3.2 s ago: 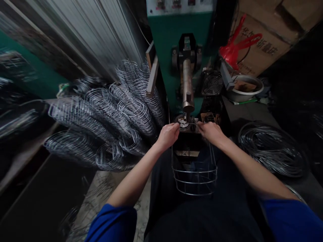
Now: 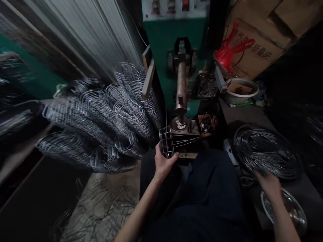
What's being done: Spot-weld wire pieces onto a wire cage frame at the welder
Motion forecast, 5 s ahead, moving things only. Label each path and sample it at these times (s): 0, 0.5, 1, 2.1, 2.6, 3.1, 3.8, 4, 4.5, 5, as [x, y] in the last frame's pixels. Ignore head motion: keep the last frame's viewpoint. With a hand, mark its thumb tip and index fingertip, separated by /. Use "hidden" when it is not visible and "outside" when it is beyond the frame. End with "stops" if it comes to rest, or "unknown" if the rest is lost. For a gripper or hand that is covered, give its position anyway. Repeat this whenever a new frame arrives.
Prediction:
wire cage frame: [176, 141] [174, 139] [171, 134] [171, 128] [174, 136] [175, 139] [174, 126] [172, 122] [170, 119] [167, 121]
left hand: [177, 152]/[163, 142] [174, 150]/[162, 138] [171, 144]/[159, 134] [169, 139]/[153, 128] [171, 149]/[159, 139] [168, 155]/[150, 138] [170, 150]/[131, 132] [166, 145]/[126, 129] [165, 141]/[125, 126] [164, 142]/[127, 129]

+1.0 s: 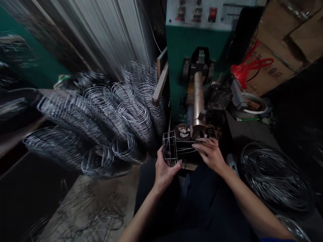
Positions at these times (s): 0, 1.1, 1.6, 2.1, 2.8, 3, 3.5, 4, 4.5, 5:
wire cage frame: [181, 147] [180, 140] [183, 150] [188, 157] [189, 143] [187, 137] [184, 133] [181, 135] [178, 160] [188, 167]
left hand: [180, 160]/[166, 146] [178, 153]/[161, 137] [179, 166]/[166, 151] [180, 178]/[159, 153] [185, 174]/[145, 152] [182, 168]/[140, 148] [180, 161]/[139, 142] [178, 163]/[140, 144] [162, 193]/[136, 143] [171, 163]/[171, 154]
right hand: [197, 148]/[192, 147] [230, 152]/[230, 148] unknown

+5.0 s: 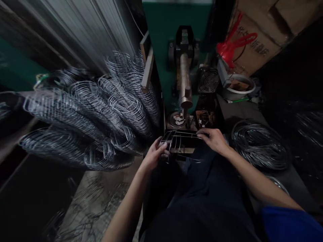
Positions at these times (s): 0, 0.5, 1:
wire cage frame: [182, 145] [175, 129] [174, 127]
left hand: [166, 142]/[166, 137] [162, 136]/[161, 130] [161, 133]/[160, 128]
right hand: [199, 134]/[197, 134] [193, 120]/[191, 121] [190, 117]/[188, 119]

